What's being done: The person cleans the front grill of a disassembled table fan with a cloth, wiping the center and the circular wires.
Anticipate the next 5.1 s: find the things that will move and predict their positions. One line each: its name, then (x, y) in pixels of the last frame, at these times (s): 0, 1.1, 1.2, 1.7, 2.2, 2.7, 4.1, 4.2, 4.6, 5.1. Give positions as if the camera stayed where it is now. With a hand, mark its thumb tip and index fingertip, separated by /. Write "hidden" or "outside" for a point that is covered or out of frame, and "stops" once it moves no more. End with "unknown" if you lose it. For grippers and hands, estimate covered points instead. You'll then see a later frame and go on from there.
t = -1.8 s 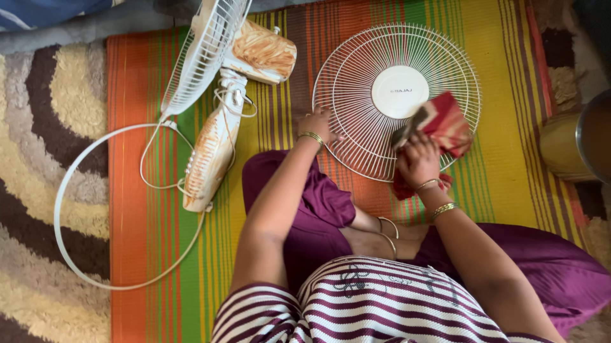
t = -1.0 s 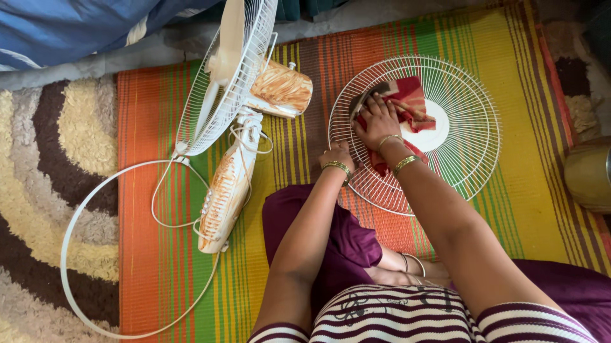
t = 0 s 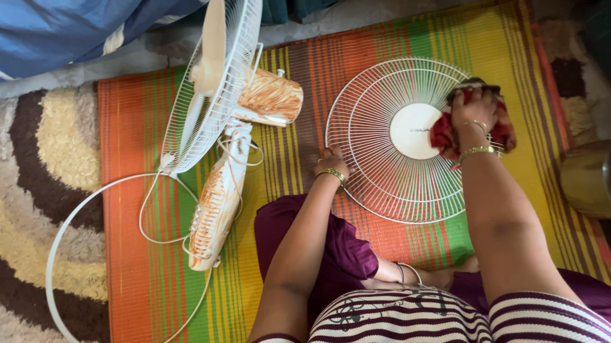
red patterned cloth: (473, 119) (432, 179) (416, 185) (406, 174) (402, 166) (425, 162) (428, 148) (435, 153) (475, 106) (427, 144)
left hand: (354, 169)/(334, 146) (359, 162)/(337, 146) (359, 161)/(336, 147) (353, 153)/(326, 126) (380, 159)/(359, 141) (367, 132)/(360, 130) (337, 143)/(328, 138) (336, 135)/(327, 132) (349, 110)/(345, 95) (337, 154)/(335, 146)
right hand: (458, 93)/(478, 87) (417, 190)/(416, 181) (442, 186)/(436, 175) (483, 190)/(484, 192) (434, 185)/(443, 182) (488, 166)/(485, 159) (527, 160)/(522, 163) (551, 159)/(540, 157) (609, 141)/outside (525, 164)/(526, 162)

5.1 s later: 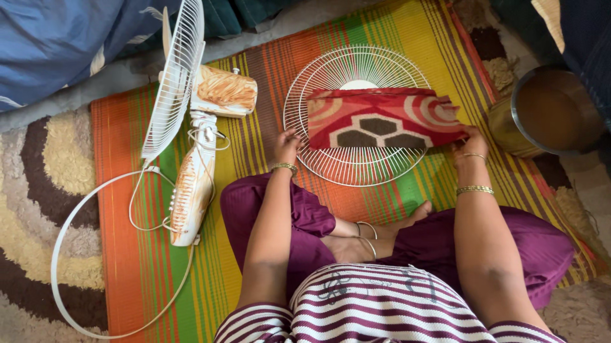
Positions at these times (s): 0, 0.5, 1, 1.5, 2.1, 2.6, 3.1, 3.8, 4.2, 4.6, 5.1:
red patterned cloth: (380, 119) (351, 108) (351, 122) (351, 124) (353, 123) (354, 126) (354, 144) (351, 126) stops
left hand: (297, 138)/(296, 131) (299, 122)/(317, 120) (327, 134)/(323, 132) (318, 137)/(302, 131) (322, 140)/(314, 142) (323, 134)/(317, 136) (313, 126)/(308, 116) (334, 153)/(329, 134) (333, 161)/(332, 141) (327, 157)/(330, 145) (325, 150)/(324, 144)
right hand: (466, 123)/(466, 121) (355, 107)/(351, 103) (387, 141)/(397, 139) (387, 150)/(391, 150) (388, 144)/(395, 143) (391, 140)/(400, 134) (416, 124)/(423, 115) (394, 148)/(403, 143) (389, 150)/(400, 142) (391, 152)/(398, 144) (389, 159)/(386, 150)

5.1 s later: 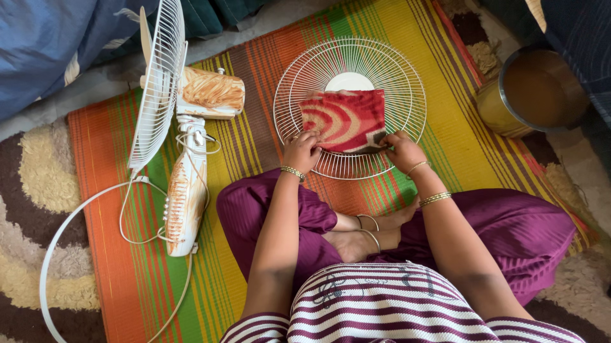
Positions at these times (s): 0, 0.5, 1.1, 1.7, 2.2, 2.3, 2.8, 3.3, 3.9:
white round fan front grill: (349, 102) (349, 102) (349, 102) (344, 99) (343, 99) (342, 99) (340, 99) stops
red patterned cloth: (344, 121) (346, 148) (348, 146) (336, 171) (340, 137) (340, 127) (353, 73) (386, 48) (384, 48)
left hand: (319, 149)/(318, 142) (314, 146)/(316, 150) (301, 132)/(296, 124) (295, 119)/(277, 106) (293, 122)/(279, 109) (292, 122)/(277, 109) (291, 122)/(276, 108) (286, 125)/(275, 112) (283, 126)/(274, 112)
right hand: (385, 153)/(382, 143) (389, 149)/(391, 146) (324, 165)/(318, 149) (318, 193)/(318, 166) (322, 145)/(323, 122) (322, 132)/(325, 109) (332, 77)/(342, 56) (380, 47)/(392, 32) (379, 51)/(390, 37)

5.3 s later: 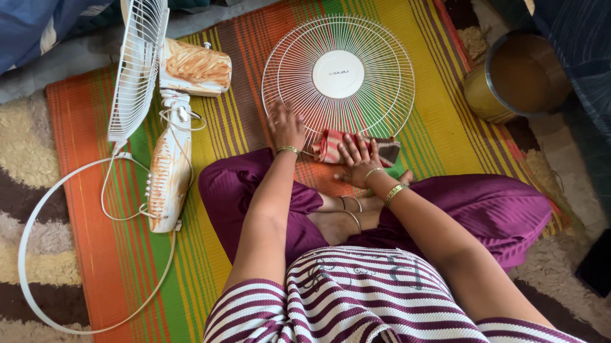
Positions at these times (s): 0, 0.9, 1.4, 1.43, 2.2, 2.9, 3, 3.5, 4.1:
red patterned cloth: (355, 150) (356, 173) (379, 132) (378, 132) (376, 132) (377, 133) (377, 134) (376, 139) (400, 126)
left hand: (300, 113)/(288, 98) (327, 106)/(315, 89) (295, 90)/(282, 89) (295, 90)/(282, 89) (300, 90)/(289, 94) (303, 96)/(288, 87) (304, 98)/(288, 87) (308, 102)/(289, 90) (332, 128)/(316, 134)
right hand: (334, 175)/(339, 142) (354, 160)/(356, 152) (386, 114)/(389, 115) (385, 115)/(389, 115) (382, 117)/(389, 114) (384, 119)/(389, 120) (384, 121)/(388, 122) (381, 125)/(389, 130) (400, 107)/(425, 88)

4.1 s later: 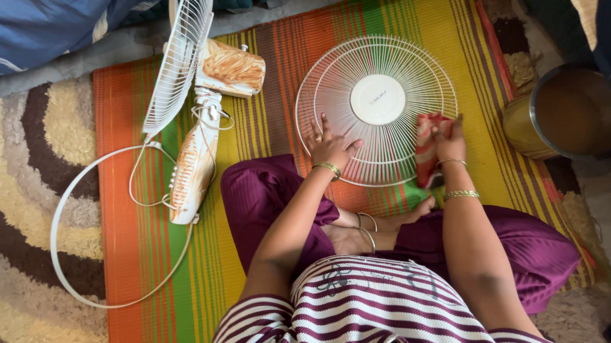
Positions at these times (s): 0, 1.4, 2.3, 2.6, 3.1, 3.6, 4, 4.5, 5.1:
red patterned cloth: (431, 146) (423, 144) (423, 144) (423, 144) (419, 145) (390, 157) (384, 150) (382, 162) (375, 145)
left hand: (360, 141)/(342, 144) (338, 122)/(338, 122) (350, 126)/(336, 122) (341, 121)/(345, 123) (324, 118)/(321, 118) (362, 168)/(333, 122) (361, 173)/(335, 124) (361, 168)/(334, 124) (363, 174)/(337, 125)
right hand: (433, 126)/(463, 110) (374, 139)/(368, 128) (480, 118)/(475, 126) (517, 129)/(516, 129) (420, 147)/(428, 125) (374, 159)/(367, 153) (372, 152)/(364, 140) (368, 162)/(356, 151) (373, 141)/(370, 122)

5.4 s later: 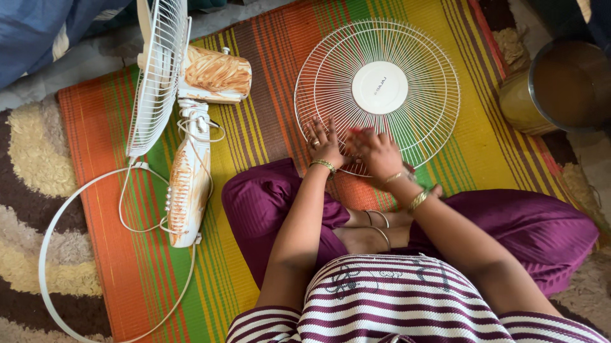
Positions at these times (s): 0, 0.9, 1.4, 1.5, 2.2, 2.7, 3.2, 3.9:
white round fan front grill: (379, 93) (382, 92) (383, 90) (380, 91) (381, 88) (386, 80) (372, 73) (361, 97)
red patterned cloth: (372, 149) (380, 159) (419, 160) (440, 145) (438, 150) (443, 149) (438, 153) (467, 137)
left hand: (361, 160)/(329, 115) (356, 158)/(332, 113) (352, 136)/(319, 113) (334, 124)/(302, 113) (298, 123)/(304, 127) (329, 115)/(304, 107) (362, 145)/(356, 134) (382, 179)/(387, 169)
right hand: (366, 177)/(356, 141) (363, 171)/(361, 144) (423, 123)/(430, 127) (455, 108)/(451, 106) (457, 121)/(459, 115) (461, 121)/(457, 120) (453, 124)/(446, 125) (493, 116)/(496, 112)

